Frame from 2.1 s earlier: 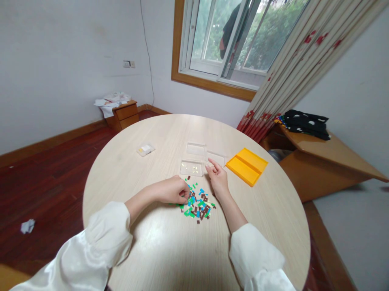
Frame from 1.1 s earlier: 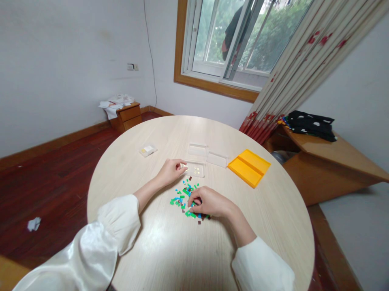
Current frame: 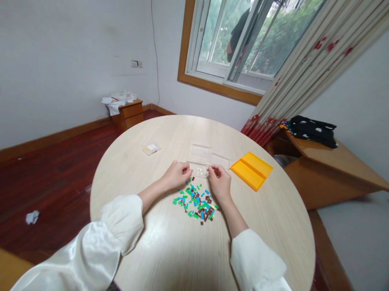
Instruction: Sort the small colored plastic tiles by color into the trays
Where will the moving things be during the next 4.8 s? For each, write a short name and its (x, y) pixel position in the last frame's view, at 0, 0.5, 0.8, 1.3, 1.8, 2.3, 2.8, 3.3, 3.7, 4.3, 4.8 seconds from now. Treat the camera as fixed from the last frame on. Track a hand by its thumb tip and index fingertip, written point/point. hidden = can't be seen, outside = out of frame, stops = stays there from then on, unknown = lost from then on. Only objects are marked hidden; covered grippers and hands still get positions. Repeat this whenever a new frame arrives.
left hand: (191, 171)/(186, 178) (198, 201)/(200, 206) (195, 206)/(198, 211) (196, 207)/(194, 213) (193, 179)/(195, 180) (190, 168)/(192, 164) (201, 184)/(195, 188) (201, 186)/(197, 189) (202, 187)/(198, 191) (202, 190)/(201, 194) (198, 195)/(198, 201)
right hand: (209, 167)/(208, 167) (216, 169)/(213, 163) (214, 169)/(212, 164) (214, 170)/(211, 165) (212, 173)/(210, 172) (214, 208)/(216, 207) (213, 207)/(212, 206) (215, 204)/(215, 202) (210, 181)/(213, 181) (210, 171)/(208, 168) (210, 206)/(206, 207)

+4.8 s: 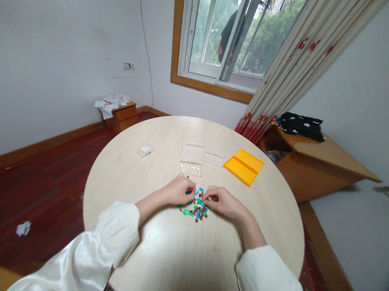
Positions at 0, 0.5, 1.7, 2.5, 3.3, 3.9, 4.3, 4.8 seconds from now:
left hand: (193, 194)/(193, 199) (199, 204)/(198, 205) (196, 207)/(201, 211) (184, 170)/(186, 170) (189, 173)/(186, 179) stops
right hand: (204, 203)/(201, 205) (204, 195)/(203, 198) (205, 191)/(202, 191) (204, 207)/(202, 213) (206, 209)/(203, 214) (203, 203)/(203, 207) (202, 199)/(202, 203) (203, 170)/(201, 171)

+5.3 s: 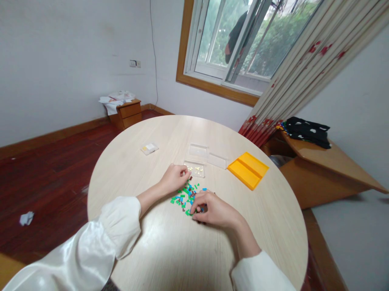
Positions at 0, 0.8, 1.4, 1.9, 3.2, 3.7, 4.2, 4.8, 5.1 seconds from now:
left hand: (190, 173)/(187, 180) (189, 173)/(189, 176) (192, 177)/(188, 185) (214, 219)/(211, 215) (185, 163)/(187, 166) (186, 163)/(187, 164) (178, 161)/(175, 167) (189, 171)/(183, 146) (190, 177)/(188, 148)
right hand: (195, 215)/(192, 217) (194, 207)/(194, 212) (207, 169)/(205, 164) (217, 168)/(214, 165) (217, 214)/(213, 212) (214, 210)/(215, 212) (207, 171)/(206, 173) (203, 174)/(216, 154) (200, 177)/(211, 155)

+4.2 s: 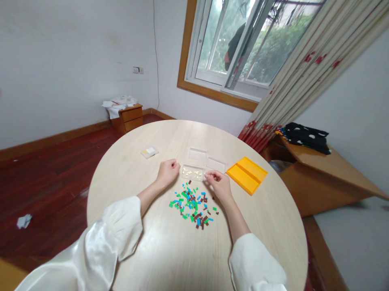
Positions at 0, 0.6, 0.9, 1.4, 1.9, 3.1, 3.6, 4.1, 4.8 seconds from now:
clear plastic box with cream tiles: (193, 172) (193, 172) (195, 171) (194, 172) (193, 173) (188, 169) (159, 147) (151, 149) (151, 149)
left hand: (177, 165)/(174, 171) (188, 175)/(183, 150) (189, 181)/(187, 152) (186, 179)/(192, 166) (186, 178)/(189, 171) (184, 173)/(185, 165) (160, 151)/(156, 145) (151, 150)/(147, 146) (149, 154)/(147, 147)
right hand: (205, 175)/(205, 177) (202, 178)/(215, 158) (199, 181)/(210, 159) (200, 179)/(202, 168) (200, 179)/(199, 173) (202, 177)/(201, 167) (202, 177)/(199, 170) (202, 177)/(198, 172) (202, 178)/(198, 173)

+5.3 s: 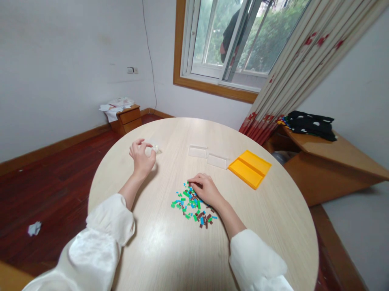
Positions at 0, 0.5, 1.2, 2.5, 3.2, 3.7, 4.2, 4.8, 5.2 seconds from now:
clear plastic box with cream tiles: (150, 150) (150, 150) (150, 150) (150, 150) (152, 148) (173, 151) (207, 173) (203, 182) (241, 168)
empty clear plastic box: (198, 151) (198, 151) (193, 160) (195, 174) stops
small clear case with white and yellow contents: (150, 153) (150, 153) (150, 153) (150, 153) (154, 151) (169, 156) (182, 167) (195, 177) (245, 168)
left hand: (152, 150)/(152, 148) (187, 160)/(188, 150) (184, 165)/(186, 166) (178, 186)/(183, 186) (154, 156)/(147, 141) (171, 163)/(169, 145) (183, 174)/(182, 150) (194, 185)/(198, 172) (189, 173)/(193, 161)
right hand: (192, 184)/(186, 183) (198, 176)/(194, 174) (205, 172)/(202, 170) (204, 191)/(202, 192) (204, 191)/(201, 190) (213, 175)/(210, 169) (215, 173)/(214, 166) (209, 172)/(205, 172) (250, 168)/(248, 165)

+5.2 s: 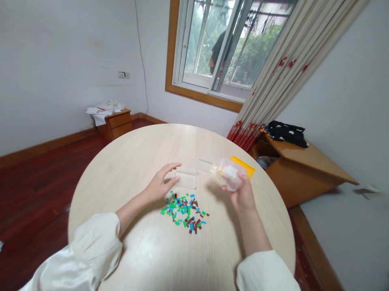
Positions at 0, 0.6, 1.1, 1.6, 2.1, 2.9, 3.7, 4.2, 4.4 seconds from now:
clear plastic box with cream tiles: (227, 174) (262, 195) stops
empty clear plastic box: (185, 179) (185, 178) (175, 171) (168, 168) (155, 172) (148, 169) (141, 170) (132, 169) (129, 168)
empty clear plastic box: (205, 166) (205, 166) (205, 166) (193, 168) (179, 171) (171, 167) (168, 164) (161, 160) (156, 159)
orange hinged tray: (243, 168) (243, 168) (236, 171) (220, 167) (206, 162) (192, 160) (187, 158) stops
small clear case with white and yellow contents: (230, 173) (266, 192) stops
left hand: (179, 179)/(183, 167) (175, 183)/(176, 181) (170, 178)/(168, 180) (169, 178)/(174, 170) (174, 178)/(171, 178) (165, 174)/(165, 176) (164, 171)/(166, 170) (155, 165)/(156, 166) (152, 164)/(152, 164)
right hand: (235, 173)/(234, 171) (273, 191)/(271, 198) (227, 178)/(231, 169) (201, 180)/(202, 173) (197, 179)/(197, 168) (201, 180)/(200, 171) (203, 177)/(204, 167) (199, 179)/(199, 170) (199, 180)/(199, 170)

